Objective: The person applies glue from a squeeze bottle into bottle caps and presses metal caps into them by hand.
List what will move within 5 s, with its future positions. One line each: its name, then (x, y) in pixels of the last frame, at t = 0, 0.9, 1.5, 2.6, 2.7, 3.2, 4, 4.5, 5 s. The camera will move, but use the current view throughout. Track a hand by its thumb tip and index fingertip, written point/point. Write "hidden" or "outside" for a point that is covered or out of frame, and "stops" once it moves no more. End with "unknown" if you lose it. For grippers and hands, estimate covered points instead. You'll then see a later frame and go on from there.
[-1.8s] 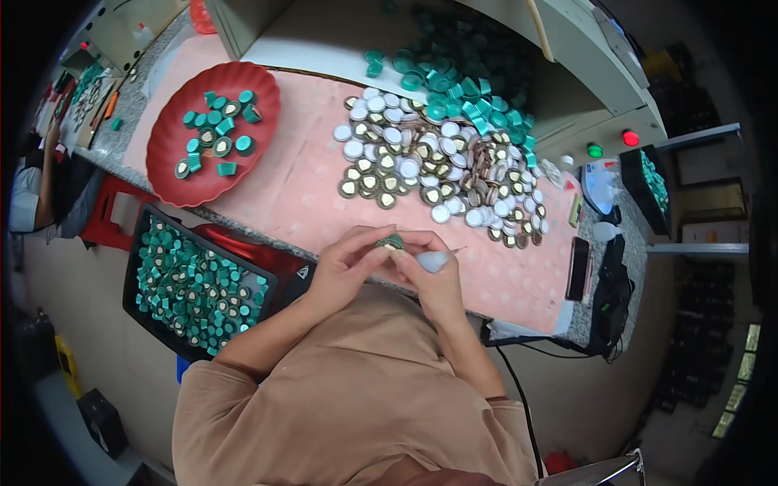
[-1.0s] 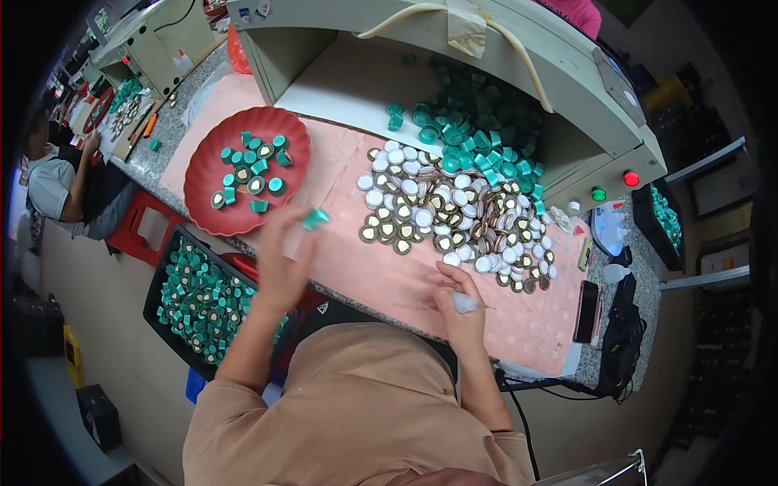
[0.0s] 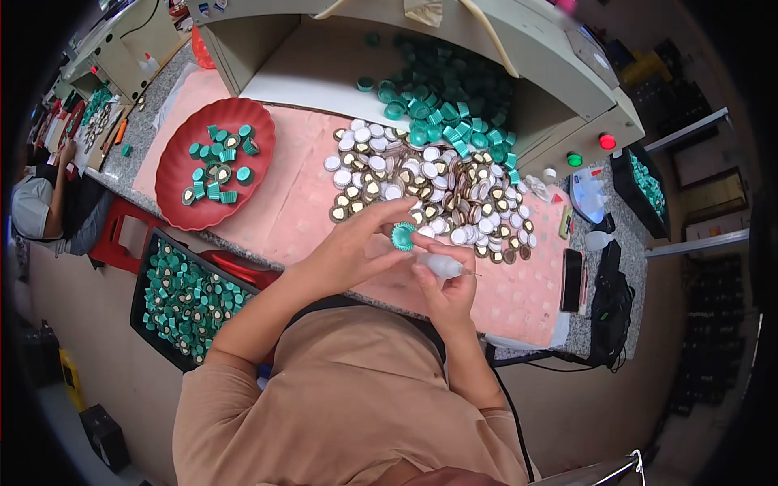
translucent glue squeeze bottle: (442, 265) (431, 301) (428, 302) (420, 301) (421, 304) (421, 301) (431, 256) (456, 273) (442, 279)
green ribbed bottle cap: (404, 236) (377, 277) (377, 277) (375, 271) (373, 271) (370, 267) (343, 253) (356, 261) (371, 268)
round gold metal cap: hidden hidden hidden hidden hidden (422, 235) (420, 232) (422, 269) (422, 271)
left hand: (397, 250)/(407, 202) (353, 268)/(385, 257) (354, 270)/(383, 255) (353, 264)/(381, 246) (353, 265)/(380, 245) (354, 262)/(377, 241) (320, 242)/(343, 230) (334, 250)/(353, 237) (348, 266)/(367, 247)
right hand: (415, 268)/(434, 250) (409, 310)/(440, 286) (399, 309)/(435, 287) (398, 308)/(423, 290) (398, 310)/(423, 292) (397, 306)/(426, 286) (424, 247)/(429, 233) (439, 269)/(444, 263) (427, 282)/(430, 262)

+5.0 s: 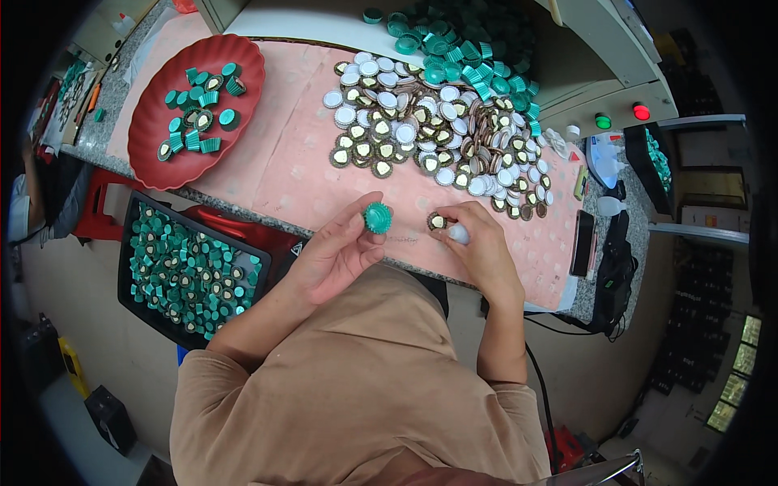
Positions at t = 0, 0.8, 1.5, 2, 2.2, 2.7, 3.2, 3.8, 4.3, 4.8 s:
translucent glue squeeze bottle: (457, 232) (454, 249) (450, 252) (441, 247) (440, 244) (437, 234) (466, 232) (460, 208) (500, 243) (469, 253)
green ribbed bottle cap: (378, 217) (399, 235) (399, 237) (395, 227) (396, 227) (347, 190) (198, 120) stops
green ribbed bottle cap: hidden hidden hidden hidden hidden hidden (398, 32) (415, 177) (402, 211) (401, 221)
round gold metal cap: (438, 222) (411, 236) (408, 237) (395, 237) (396, 234) hidden hidden hidden hidden hidden
left hand: (353, 216)/(374, 194) (389, 247)/(398, 215) (389, 248)/(400, 217) (385, 240)/(393, 212) (385, 238)/(395, 212) (332, 209)/(336, 174) (401, 37)/(399, 26) (405, 164)/(425, 148) (378, 206)/(410, 183) (374, 208)/(399, 195)
right hand: (440, 235)/(444, 212) (412, 253)/(418, 224) (409, 254)/(416, 225) (403, 244)/(409, 218) (402, 239)/(404, 221) (403, 229)/(404, 204) (443, 229)/(457, 216) (434, 218)/(442, 191) (517, 257)/(492, 230) (447, 259)/(476, 236)

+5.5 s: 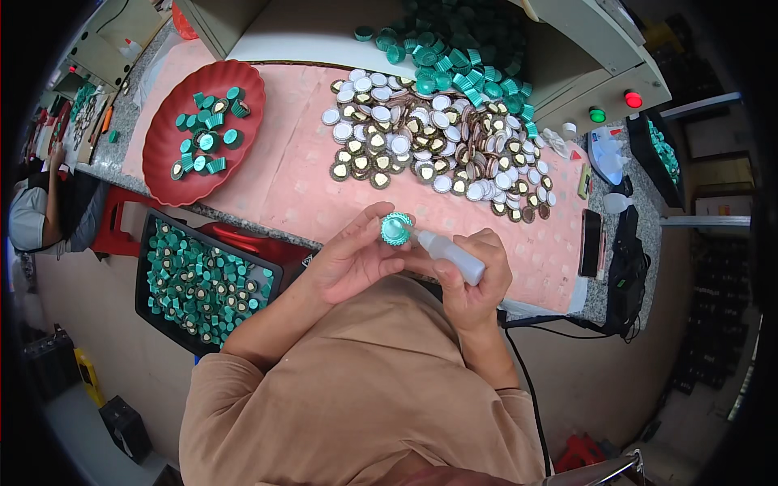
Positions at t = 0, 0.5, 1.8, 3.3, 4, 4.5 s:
translucent glue squeeze bottle: (452, 256) (452, 255) (463, 246) (467, 236) (448, 250) (449, 255)
green ribbed bottle cap: (396, 228) (390, 223) (381, 220) (370, 225) (369, 238) (373, 240)
round gold metal cap: hidden hidden hidden (432, 221) (409, 236) (410, 240)
left hand: (369, 220)/(391, 205) (367, 219)/(383, 199) (363, 217)/(376, 198) (360, 227)/(380, 204) (383, 244)/(394, 221) unknown
right hand: (421, 263)/(457, 239) (422, 261)/(454, 239) (441, 250)/(466, 234) (432, 237)/(435, 214) (412, 253)/(411, 223) (412, 256)/(413, 224)

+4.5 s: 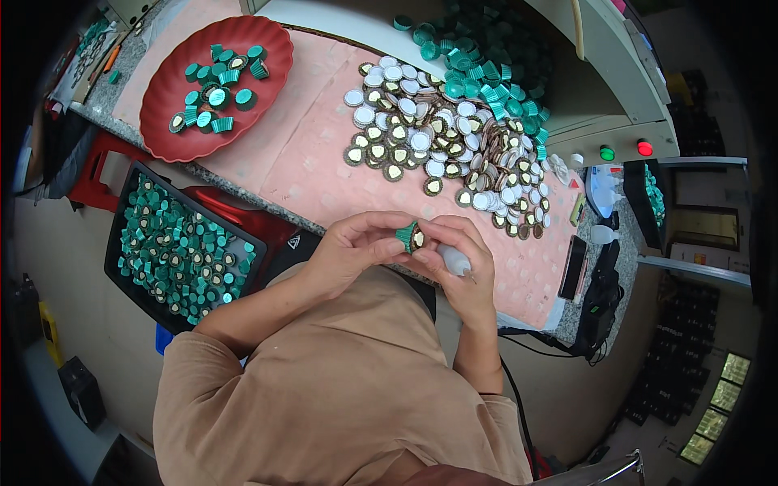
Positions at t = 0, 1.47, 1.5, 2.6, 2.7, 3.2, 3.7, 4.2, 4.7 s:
translucent glue squeeze bottle: (455, 260) (442, 234) (439, 232) (457, 236) (455, 233) (448, 232) (447, 225) (464, 226) (488, 253)
green ribbed bottle cap: (407, 236) (406, 214) (404, 212) (195, 139) stops
green ribbed bottle cap: hidden hidden hidden hidden hidden (665, 41) (434, 40) (397, 123) (418, 211)
round gold metal cap: (418, 238) (399, 219) (396, 217) hidden hidden hidden hidden hidden hidden
right hand: (417, 255)/(425, 224) (407, 220)/(407, 202) (405, 220)/(404, 202) (430, 219)/(434, 198) (431, 216)/(433, 197) (425, 217)/(427, 195) (423, 215)/(446, 200) (453, 231)/(459, 207) (499, 268)/(489, 242)

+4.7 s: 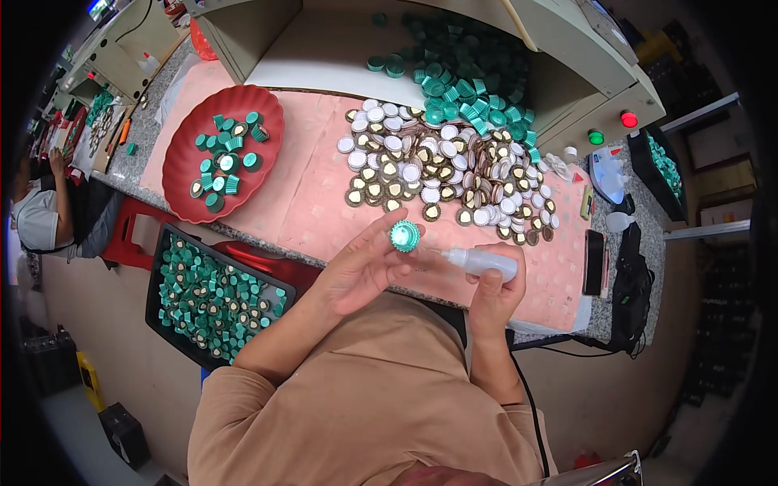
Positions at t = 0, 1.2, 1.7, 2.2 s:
translucent glue squeeze bottle: (484, 262) (457, 274) stops
left hand: (379, 234)/(404, 210) (391, 246)/(411, 223) stops
right hand: (492, 275)/(486, 252) (431, 280)/(461, 261) stops

